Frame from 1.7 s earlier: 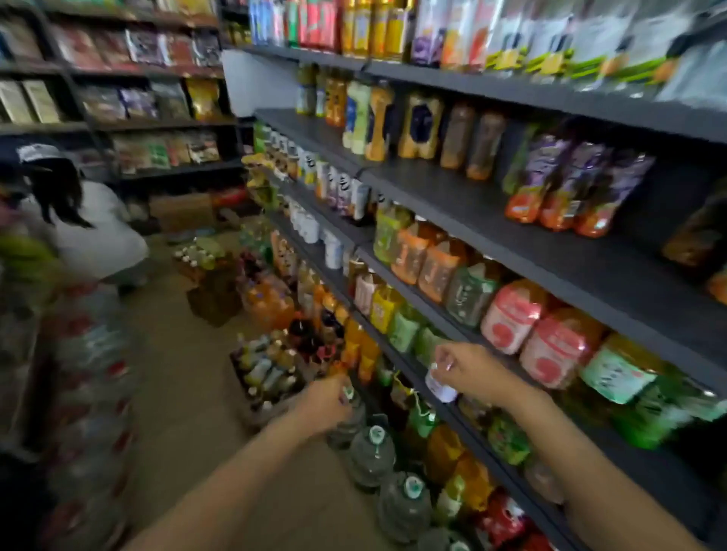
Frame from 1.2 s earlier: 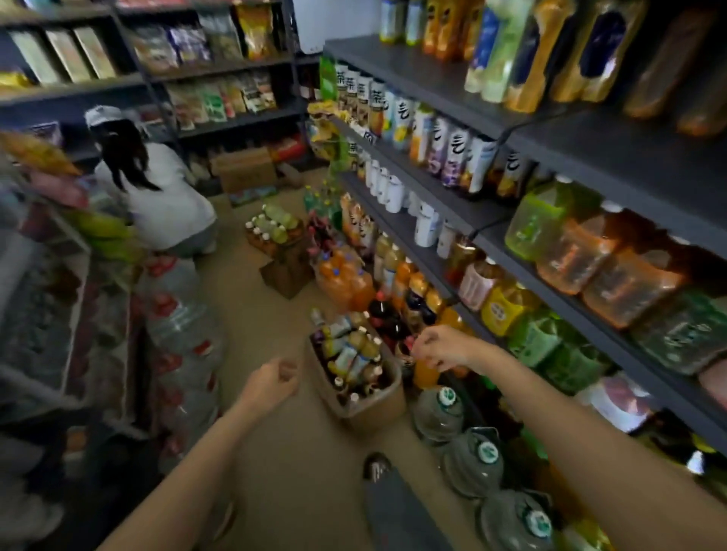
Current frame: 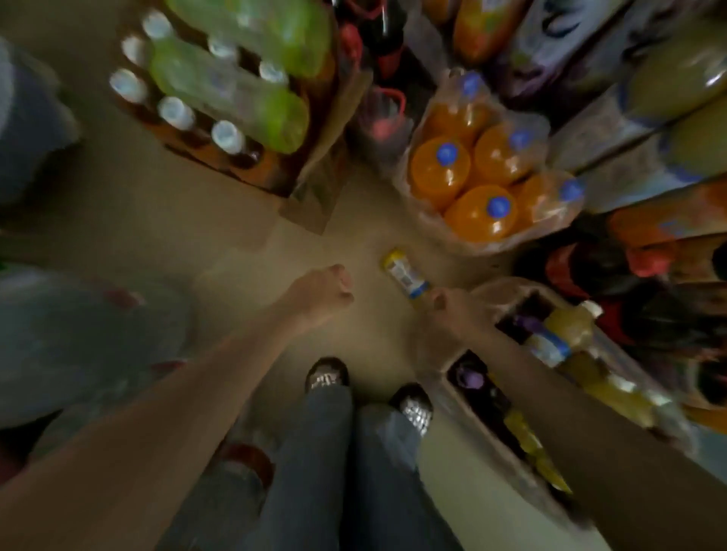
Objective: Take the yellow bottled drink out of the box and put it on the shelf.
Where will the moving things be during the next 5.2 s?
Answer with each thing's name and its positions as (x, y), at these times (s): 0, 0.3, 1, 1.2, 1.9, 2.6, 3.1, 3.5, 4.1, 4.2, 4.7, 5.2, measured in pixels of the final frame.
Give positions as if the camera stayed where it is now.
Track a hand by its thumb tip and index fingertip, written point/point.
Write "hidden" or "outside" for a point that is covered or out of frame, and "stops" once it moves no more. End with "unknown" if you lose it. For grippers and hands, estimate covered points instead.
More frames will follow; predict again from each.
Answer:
yellow juice bottle with white cap: (409, 278) (407, 278) (479, 317) (503, 310) hidden hidden hidden hidden hidden hidden hidden hidden
yellow juice bottle with white cap: (559, 335) (559, 335) (559, 335) (544, 347) hidden hidden hidden hidden hidden hidden hidden hidden
left hand: (348, 292)/(348, 282) (339, 293)/(349, 280) (477, 343)/(469, 313) (508, 334)/(501, 314) unknown
right hand: (435, 304)/(433, 301) (417, 295)/(426, 280) (561, 300)/(586, 282) (523, 339)/(576, 344) unknown

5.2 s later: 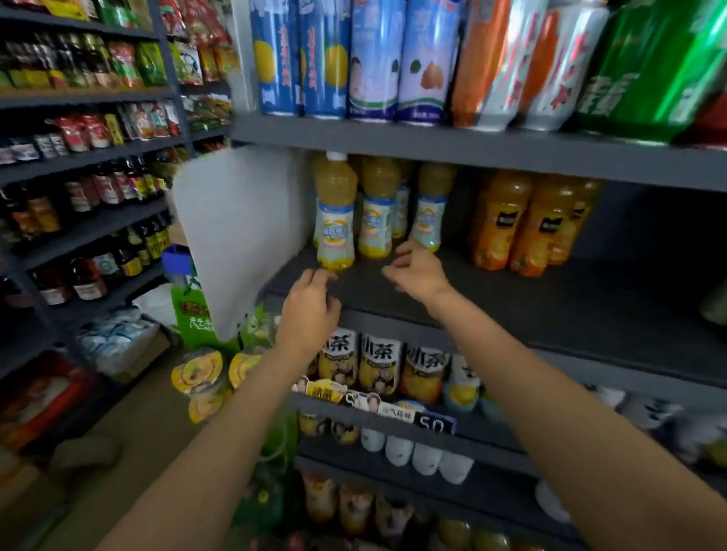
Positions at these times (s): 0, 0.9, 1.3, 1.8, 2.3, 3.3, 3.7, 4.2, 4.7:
yellow juice bottle with white cap: outside outside outside outside outside (409, 275) (368, 237) (372, 226) (368, 216)
yellow juice bottle with white cap: outside outside outside outside outside (523, 277) (441, 241) (415, 224) (408, 218)
left hand: (329, 298)/(333, 278) outside outside outside outside (445, 304)/(421, 273) (390, 246)/(372, 225) (383, 268)/(351, 242) (381, 256)/(335, 234)
right hand: (383, 269)/(393, 254) outside outside outside outside (502, 316)/(518, 268) (420, 269)/(445, 251) (397, 273)/(424, 248) (393, 269)/(421, 239)

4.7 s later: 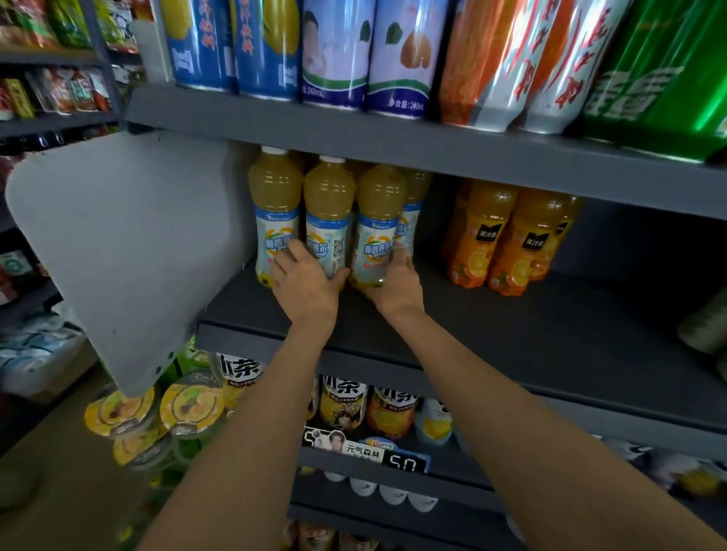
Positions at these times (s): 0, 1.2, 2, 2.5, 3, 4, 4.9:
yellow juice bottle with white cap: (377, 227) hidden hidden hidden (393, 220) stops
yellow juice bottle with white cap: outside outside outside outside outside (368, 251) (369, 238)
yellow juice bottle with white cap: outside outside outside outside outside (419, 255) (422, 233)
left hand: (344, 270)/(288, 242) outside outside outside outside/(650, 367) (380, 262)/(344, 183) (367, 293)/(336, 265)
right hand: (358, 285)/(391, 250) outside outside outside outside (408, 206)/(440, 192) (409, 274)/(430, 256)

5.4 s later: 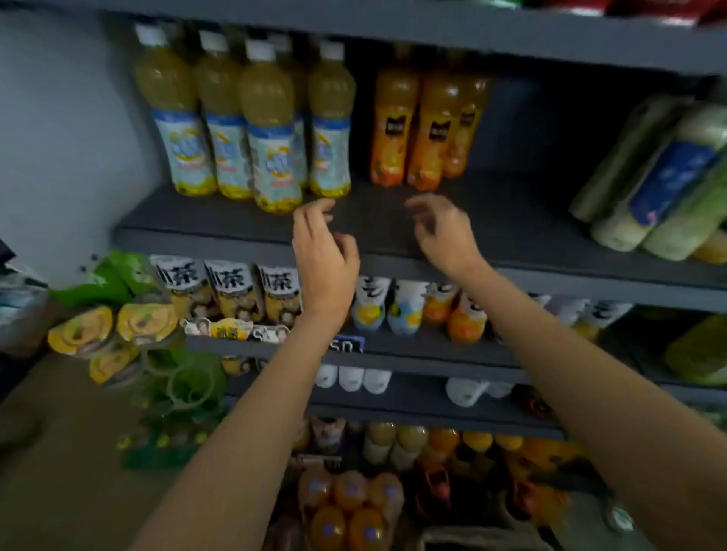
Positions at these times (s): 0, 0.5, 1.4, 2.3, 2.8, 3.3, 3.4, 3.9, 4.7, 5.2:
yellow juice bottle with white cap: (271, 128) (271, 128) (271, 128) (271, 128) (271, 128) (274, 142) (275, 144) (279, 138) hidden hidden
yellow juice bottle with white cap: outside outside outside (584, 376) (170, 162) (175, 140) (188, 141) (191, 135) hidden hidden
left hand: (337, 231)/(332, 205) (530, 530)/(520, 510) outside (580, 375)/(573, 362) (225, 156)/(157, 149) (208, 167)/(159, 143) (212, 182)/(174, 150) (213, 180)/(176, 151) (365, 439)/(364, 412) outside
right hand: (422, 224)/(408, 206) (622, 504)/(610, 492) outside (605, 383)/(584, 360) (272, 248)/(292, 196) (259, 191)/(296, 168) (270, 187)/(301, 172) (274, 183)/(302, 171) (420, 397)/(406, 380) outside

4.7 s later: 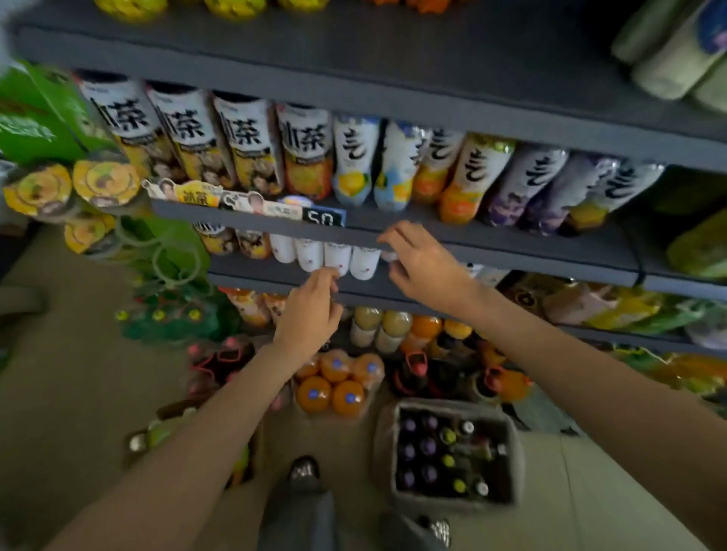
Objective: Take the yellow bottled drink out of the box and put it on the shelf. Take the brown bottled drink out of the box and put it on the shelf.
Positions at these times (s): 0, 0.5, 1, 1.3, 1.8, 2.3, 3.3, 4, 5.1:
brown iced tea bottle: (479, 451) (479, 451) (479, 451) (479, 451) (476, 454) (478, 443) (525, 402) outside outside
brown iced tea bottle: (466, 429) (466, 429) (466, 429) (466, 429) (466, 429) (492, 427) (578, 419) outside outside
left hand: (337, 301)/(338, 277) (444, 442)/(439, 418) (449, 459)/(445, 446) (438, 465)/(436, 452) (451, 453)/(451, 443) (487, 465)/(475, 434) (552, 403)/(544, 391) outside outside
right hand: (396, 261)/(383, 244) (549, 427)/(540, 412) (512, 477)/(507, 465) (492, 464)/(488, 449) (498, 459)/(492, 441) (488, 443)/(485, 429) (591, 416)/(592, 407) outside outside

